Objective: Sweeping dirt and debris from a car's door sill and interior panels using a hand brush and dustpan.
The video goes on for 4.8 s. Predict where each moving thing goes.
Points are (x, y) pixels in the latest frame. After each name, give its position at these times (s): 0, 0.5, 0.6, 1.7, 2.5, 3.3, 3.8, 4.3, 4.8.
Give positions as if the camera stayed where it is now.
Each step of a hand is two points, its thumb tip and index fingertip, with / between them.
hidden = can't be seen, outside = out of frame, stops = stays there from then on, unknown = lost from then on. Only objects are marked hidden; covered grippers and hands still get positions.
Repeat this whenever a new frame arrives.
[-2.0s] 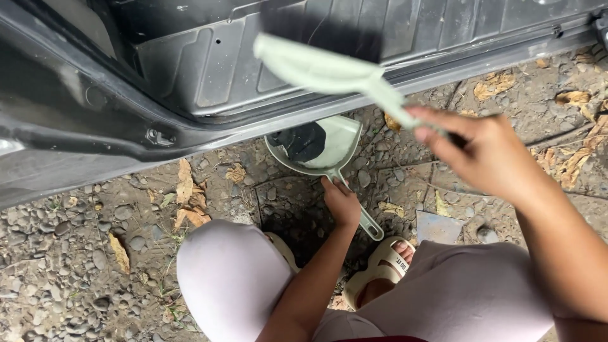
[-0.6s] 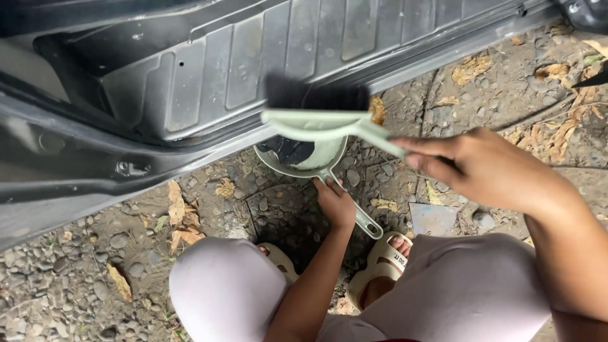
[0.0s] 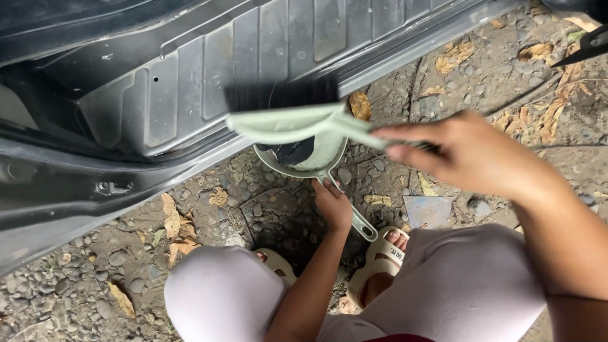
pale green hand brush: (293, 120) (348, 60) (344, 68) (573, 3) hidden outside (420, 1) (481, 15) (423, 69)
pale green dustpan: (308, 156) (317, 149) (318, 148) (392, 120) (406, 100) (359, 107) (369, 107) (367, 108) (367, 113)
left hand: (327, 181)/(330, 180) (328, 182)/(323, 179) (329, 181)/(324, 178) (393, 156)/(386, 150) (396, 136)/(396, 136) (353, 134)/(354, 133) (362, 138)/(364, 140) (360, 138)/(364, 139) (366, 138)/(367, 137)
right hand: (400, 152)/(377, 131) (420, 112)/(403, 94) (412, 119)/(394, 105) outside/(603, 64) outside (516, 62)/(505, 43) (463, 83)/(451, 77) (583, 78)/(557, 54) (522, 143)/(499, 117)

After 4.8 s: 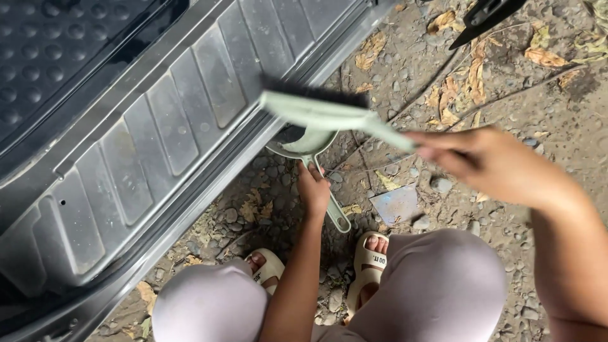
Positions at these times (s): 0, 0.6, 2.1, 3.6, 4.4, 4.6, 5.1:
pale green hand brush: (323, 112) (357, 123) (373, 75) (394, 74) (323, 121) (271, 177) (300, 170)
pale green dustpan: (304, 141) (311, 139) (309, 136) (285, 173) (260, 215) (252, 216) (229, 231)
left hand: (312, 165)/(313, 162) (316, 169)/(315, 166) (306, 170)/(308, 168) (294, 202)/(294, 197) (277, 247)/(273, 242) (273, 249)/(265, 242) (254, 259)/(247, 254)
right hand: (434, 158)/(407, 137) (438, 169)/(417, 154) (414, 134)/(399, 124) (434, 121)/(422, 111) (364, 179)/(354, 167) (326, 232)/(317, 222) (336, 220)/(330, 202)

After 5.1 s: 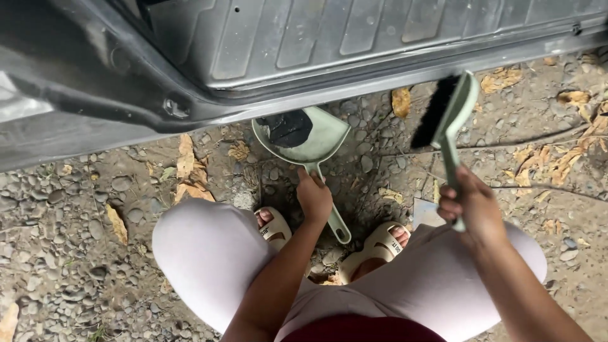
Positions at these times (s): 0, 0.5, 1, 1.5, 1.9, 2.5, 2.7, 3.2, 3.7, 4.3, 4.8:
pale green hand brush: (452, 116) (413, 127) (339, 152) (297, 154) (286, 148) (250, 117) (346, 59) (275, 110) (319, 84) (293, 118) (305, 124)
pale green dustpan: (304, 140) (294, 142) (292, 141) (304, 136) (298, 136) (297, 134) (297, 135) (302, 139) (306, 137) (318, 135) (335, 130)
left hand: (311, 175)/(302, 169) (309, 173)/(307, 170) (309, 170)/(294, 163) (317, 170)/(298, 164) (311, 168)/(316, 170) (312, 170)/(309, 169) (312, 168)/(310, 168) (324, 169)/(320, 167) (322, 168)/(324, 168) (331, 170)/(328, 165) (334, 168)/(334, 167)
right hand: (457, 173)/(447, 160) (429, 199)/(418, 188) (396, 220)/(381, 208) (379, 224)/(361, 204) (349, 214)/(335, 191) (337, 207)/(323, 177) (395, 188)/(389, 153) (341, 192)/(329, 170) (363, 178)/(361, 143) (366, 197)/(355, 169) (377, 199)/(364, 173)

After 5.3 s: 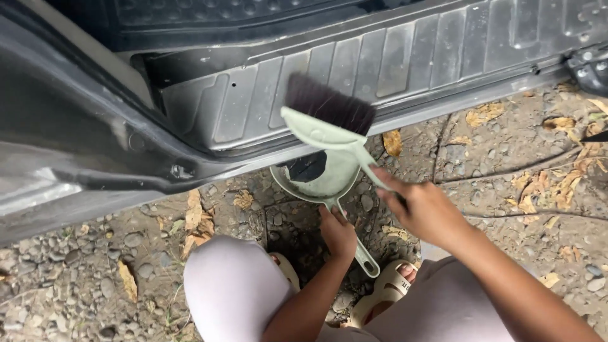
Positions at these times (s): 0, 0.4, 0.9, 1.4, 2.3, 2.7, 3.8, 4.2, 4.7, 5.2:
pale green hand brush: (329, 127) (309, 151) (331, 101) (313, 147) (315, 129) (326, 137) (330, 91) (303, 168) (315, 155) (320, 151)
right hand: (382, 193)/(372, 174) (381, 204)/(368, 173) (396, 151)/(389, 136) (386, 181)/(380, 172) (371, 167)/(366, 155) (412, 183)/(397, 164) (404, 143)/(395, 130) (386, 184)/(367, 164) (387, 177)/(374, 167) (403, 175)/(389, 162)

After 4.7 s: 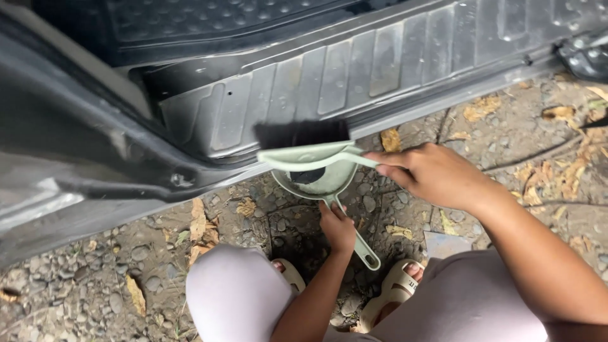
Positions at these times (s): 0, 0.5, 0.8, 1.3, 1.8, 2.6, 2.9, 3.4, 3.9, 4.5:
pale green hand brush: (312, 154) (316, 149) (350, 111) (348, 142) (337, 149) (319, 106) (279, 122) (263, 112) (237, 143) (306, 151)
left hand: (334, 205)/(323, 202) (335, 204)/(325, 201) (336, 205)/(325, 201) (337, 201)/(337, 200) (340, 204)/(333, 199) (343, 210)/(336, 205) (339, 211)/(331, 206) (331, 210)/(329, 204) (334, 206)/(326, 197) (330, 205)/(325, 199)
right hand: (383, 171)/(371, 162) (398, 167)/(385, 156) (407, 148)/(395, 135) (437, 172)/(413, 158) (414, 171)/(391, 156) (374, 146)/(366, 132) (335, 158)/(324, 143) (324, 142)/(311, 125) (300, 156)/(282, 145) (393, 184)/(373, 165)

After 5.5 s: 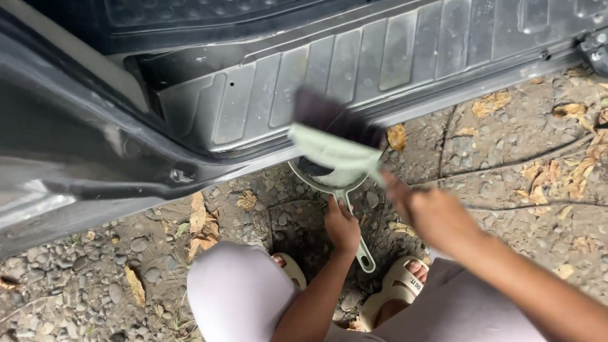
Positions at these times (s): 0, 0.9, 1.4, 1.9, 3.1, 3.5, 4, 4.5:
pale green hand brush: (340, 148) (484, 42) (327, 160) (492, 39) (278, 114) (249, 155) (353, 139) (247, 152)
pale green dustpan: (331, 175) (316, 175) (320, 179) (327, 172) (297, 180) (296, 179) (295, 180) (286, 181)
left hand: (339, 204)/(330, 195) (321, 208)/(323, 205) (329, 204)/(326, 198) (331, 203)/(335, 203) (312, 209)/(305, 206) (311, 206)/(304, 199) (311, 206)/(305, 200) (304, 205)/(294, 203)
right hand: (399, 208)/(397, 205) (508, 97)/(508, 92) (418, 194)/(401, 181) (519, 101)/(516, 104) (355, 155)/(340, 139) (314, 187)/(299, 170) (406, 180)/(397, 163) (287, 166)/(281, 154)

